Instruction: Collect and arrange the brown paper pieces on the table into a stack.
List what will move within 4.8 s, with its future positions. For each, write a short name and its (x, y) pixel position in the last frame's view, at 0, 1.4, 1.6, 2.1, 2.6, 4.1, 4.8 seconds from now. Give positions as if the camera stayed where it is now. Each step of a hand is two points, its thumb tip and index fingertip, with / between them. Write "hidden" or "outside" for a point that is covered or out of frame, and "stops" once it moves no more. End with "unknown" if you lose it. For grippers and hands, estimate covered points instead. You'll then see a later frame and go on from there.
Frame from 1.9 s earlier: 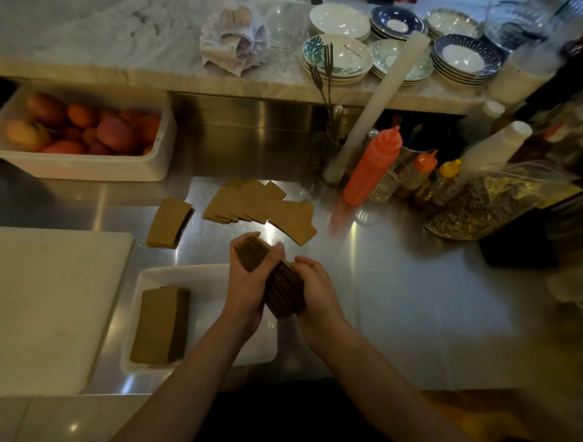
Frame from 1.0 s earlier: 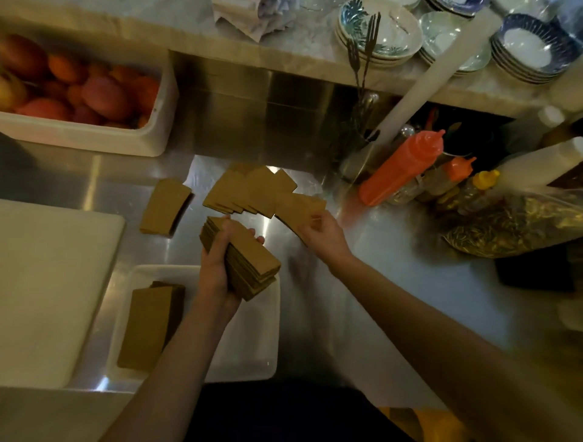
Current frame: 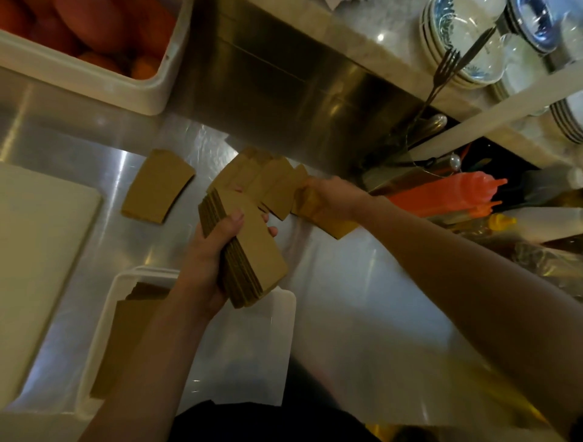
thick stack of brown paper sleeves: (242, 248) (312, 323) (309, 344) (292, 361) (267, 362) (217, 281) (206, 236)
few overlapping brown paper sleeves: (323, 212) (377, 318) (380, 345) (355, 363) (290, 354) hidden hidden
left hand: (249, 218)/(249, 200) (343, 305)/(313, 259) (342, 327)/(311, 278) (311, 339)/(301, 292) (283, 326)/(279, 284) (195, 247)/(218, 218) (184, 192)/(212, 186)
right hand: (312, 210)/(303, 187) (383, 289)/(365, 290) (389, 322)/(363, 299) (366, 326)/(349, 299) (299, 317)/(286, 292) (296, 207)/(308, 195) (274, 193)/(301, 169)

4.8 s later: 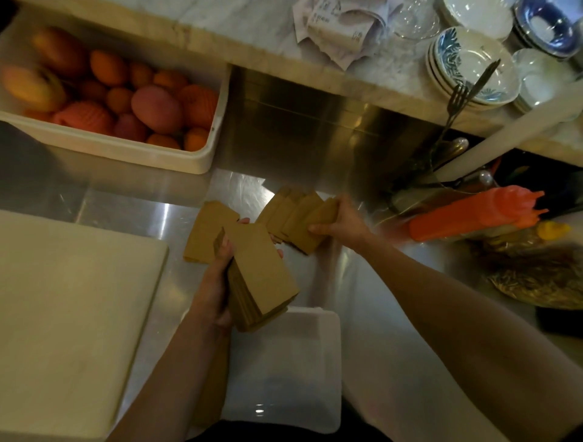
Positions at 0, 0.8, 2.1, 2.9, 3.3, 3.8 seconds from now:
thick stack of brown paper sleeves: (257, 275) (254, 274) (238, 294) (238, 368) (248, 404) (239, 398)
fanned bunch of brown paper sleeves: (306, 221) (304, 219) (317, 237) (266, 329) (266, 351) (253, 346)
left hand: (240, 243)/(257, 230) (235, 245)/(252, 229) (226, 270)/(247, 241) (245, 371)/(262, 302) (239, 411)/(259, 316) (218, 358)/(250, 319)
right hand: (310, 227)/(332, 201) (303, 226)/(325, 198) (327, 244)/(324, 207) (254, 359)/(250, 288) (257, 390)/(253, 368) (248, 386)/(237, 362)

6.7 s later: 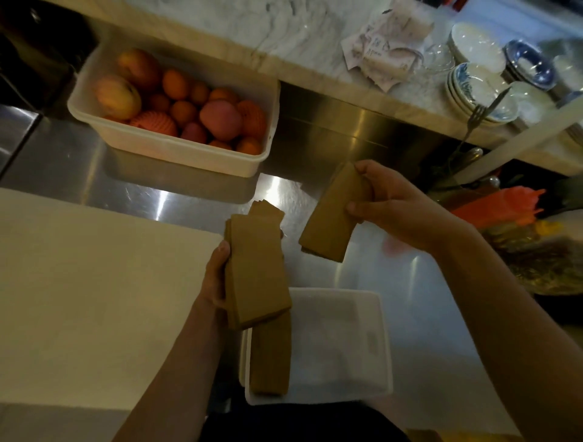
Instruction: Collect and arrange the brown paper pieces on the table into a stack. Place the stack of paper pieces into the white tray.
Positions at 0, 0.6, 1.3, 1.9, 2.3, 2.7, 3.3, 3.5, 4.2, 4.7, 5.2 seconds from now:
thick stack of brown paper sleeves: (257, 271) (264, 321) (299, 325) (330, 327) (300, 317) (217, 272) (185, 251) (181, 247) (220, 239) (376, 296) (475, 330)
thin pile of brown paper sleeves: (333, 214) (284, 300) (309, 310) (337, 318) (298, 312) hidden hidden hidden hidden hidden hidden
small neat pile of brown paper sleeves: (266, 211) (266, 211) (266, 211) (266, 211) (266, 211) (266, 211) (256, 226) (254, 225) (256, 238) (387, 299) (484, 328)
left hand: (244, 242)/(278, 242) (256, 299)/(296, 277) (303, 320)/(292, 273) (324, 292)/(312, 295) (304, 302)/(299, 288) (216, 261)/(221, 255) (180, 241)/(189, 236) (178, 238)/(184, 234) (229, 234)/(226, 222) (382, 287)/(350, 260) (488, 320)/(438, 282)
right hand: (347, 211)/(339, 177) (291, 286)/(280, 232) (324, 299)/(316, 274) (359, 309)/(344, 293) (323, 303)/(312, 279) (275, 239)/(286, 233) (238, 224)/(279, 224) (239, 226)/(276, 220) (262, 227)/(270, 198) (403, 290)/(401, 254) (498, 320)/(491, 281)

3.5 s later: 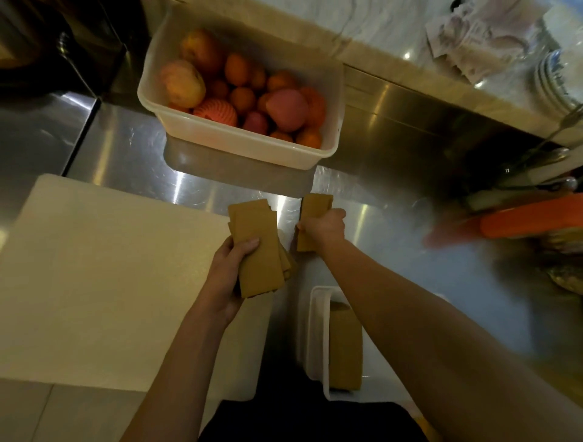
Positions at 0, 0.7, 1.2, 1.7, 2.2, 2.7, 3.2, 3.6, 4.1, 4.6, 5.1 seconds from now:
thick stack of brown paper sleeves: (259, 248) (305, 243) (472, 309) (567, 345) (544, 333) (529, 334) (514, 328) (506, 323) (500, 324) (504, 322) (499, 318)
small neat pile of brown paper sleeves: (313, 221) (356, 247) (477, 308) (566, 338) hidden hidden hidden hidden hidden hidden hidden
left hand: (261, 241)/(257, 232) (324, 242)/(304, 224) (492, 305)/(436, 269) outside/(524, 293) (573, 327)/(536, 284) (540, 343)/(507, 292) (509, 354)/(502, 306) (501, 357)/(497, 309) (496, 352)/(480, 313) (519, 348)/(478, 318) (496, 340)/(475, 310)
right hand: (298, 222)/(333, 216) (364, 238)/(369, 207) (507, 306)/(502, 269) outside (567, 327)/(543, 303) (552, 346)/(531, 305) (513, 344)/(518, 306) (504, 351)/(504, 305) (505, 348)/(498, 309) (514, 343)/(501, 307) (509, 341)/(498, 310)

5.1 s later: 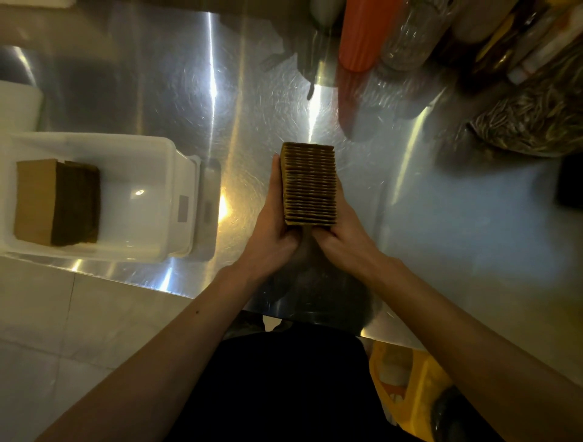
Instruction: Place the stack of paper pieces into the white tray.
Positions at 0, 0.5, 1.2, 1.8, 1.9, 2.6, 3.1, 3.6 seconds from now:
thick stack of brown paper sleeves: (309, 184) (309, 182) (308, 187) (311, 179) (307, 181) (189, 185) (112, 183) (158, 192)
left hand: (302, 215)/(277, 174) (302, 211)/(278, 176) (311, 221)/(293, 162) (317, 226)/(296, 164) (313, 230)/(293, 168) (153, 223)/(197, 169) (91, 202)/(124, 179) (149, 201)/(160, 180)
right hand: (303, 212)/(313, 173) (302, 210)/(313, 172) (301, 215)/(315, 163) (309, 220)/(321, 157) (310, 223)/(319, 162) (182, 210)/(218, 174) (138, 175)/(175, 159) (145, 176)/(140, 180)

